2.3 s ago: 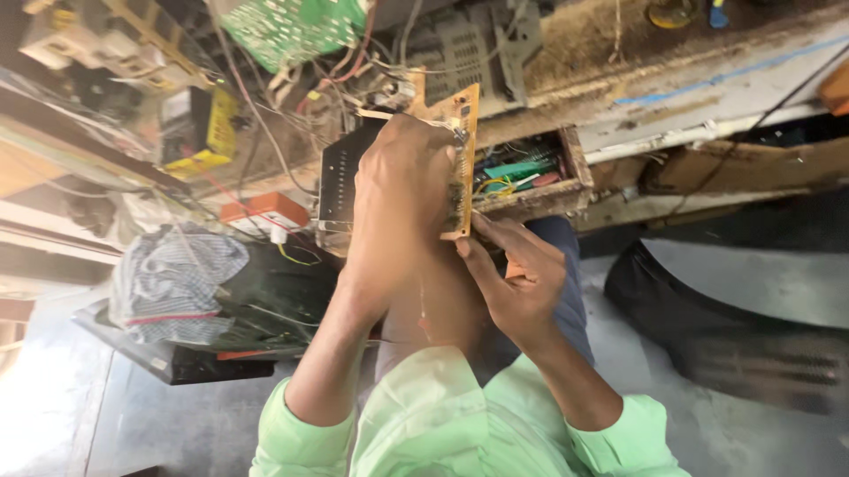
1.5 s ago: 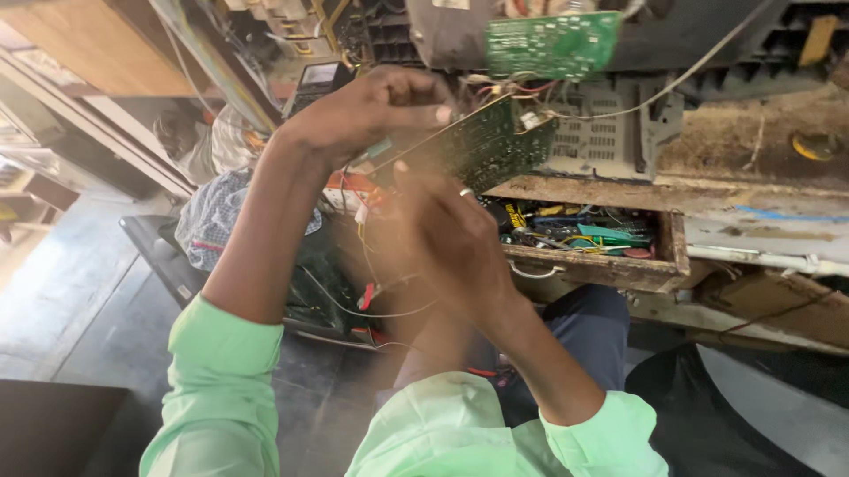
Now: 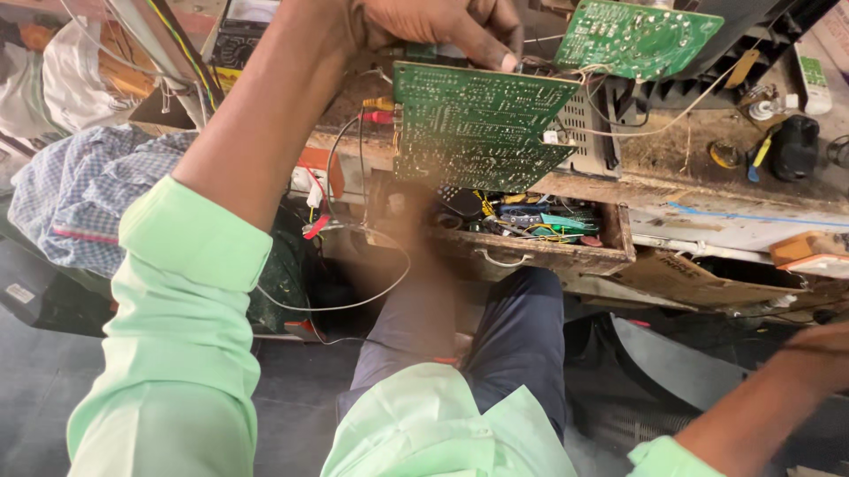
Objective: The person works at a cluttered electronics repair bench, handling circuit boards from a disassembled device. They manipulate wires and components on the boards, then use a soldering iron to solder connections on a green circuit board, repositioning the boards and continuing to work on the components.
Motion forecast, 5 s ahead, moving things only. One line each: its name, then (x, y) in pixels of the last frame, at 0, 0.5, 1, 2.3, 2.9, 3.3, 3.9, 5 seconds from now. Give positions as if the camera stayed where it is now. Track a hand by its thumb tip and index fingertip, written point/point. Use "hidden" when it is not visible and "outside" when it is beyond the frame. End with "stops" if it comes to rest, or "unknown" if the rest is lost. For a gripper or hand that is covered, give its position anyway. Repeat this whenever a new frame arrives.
soldering iron with black handle: hidden (601, 183) (602, 180) (597, 184) (596, 188) (596, 185) (601, 184) (614, 204)
left hand: (504, 69)/(510, 57) (517, 74)/(512, 86) (519, 74)/(511, 86) (511, 75)/(513, 85) (512, 74)/(517, 80) (516, 75)/(516, 81) (512, 77)/(507, 83) (514, 44)/(510, 37)
right hand: outside (644, 247)/(652, 215) (634, 238)/(643, 209) (619, 242)/(635, 217) (622, 243)/(636, 219) (621, 238)/(632, 212) (632, 238)/(651, 207) (673, 265)/(680, 236)

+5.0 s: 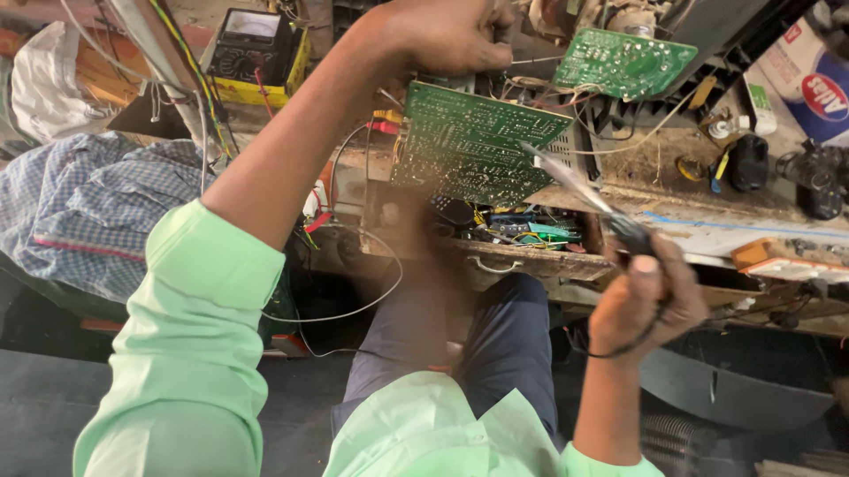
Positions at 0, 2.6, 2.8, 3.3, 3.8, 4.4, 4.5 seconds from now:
large green and tan circuit board: (472, 143) (507, 214) (493, 209) (520, 210) (597, 219) (489, 215) (489, 218)
left hand: (508, 65)/(503, 59) (514, 128)/(501, 131) (515, 126)/(501, 127) (559, 121)/(542, 122) (635, 177)/(624, 167) (503, 259)/(504, 248) (504, 273)/(507, 261)
right hand: (659, 266)/(663, 240) (820, 227)/(835, 223) (787, 255)/(782, 235) (577, 222)/(529, 198) (573, 261)/(544, 214) (498, 289)/(494, 256) (496, 291)/(495, 259)

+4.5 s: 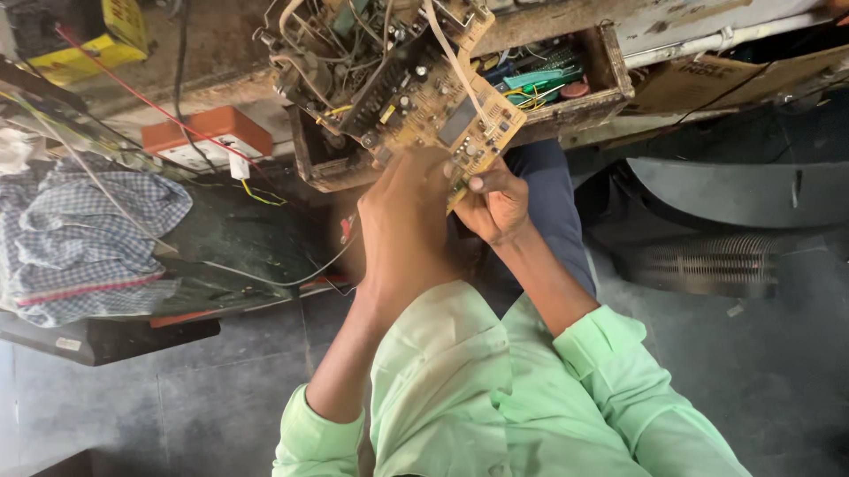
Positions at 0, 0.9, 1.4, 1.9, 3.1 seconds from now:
large green and tan circuit board: (427, 103) (426, 120) (409, 125) (410, 129) (422, 127)
left hand: (454, 177)/(451, 162) (428, 218)/(430, 210) (397, 220)/(398, 209) (398, 213)/(398, 204) (424, 212)/(421, 203)
right hand: (476, 183)/(465, 145) (485, 173)/(460, 141) (441, 200)/(435, 162) (450, 187)/(437, 160) (511, 152)/(447, 135)

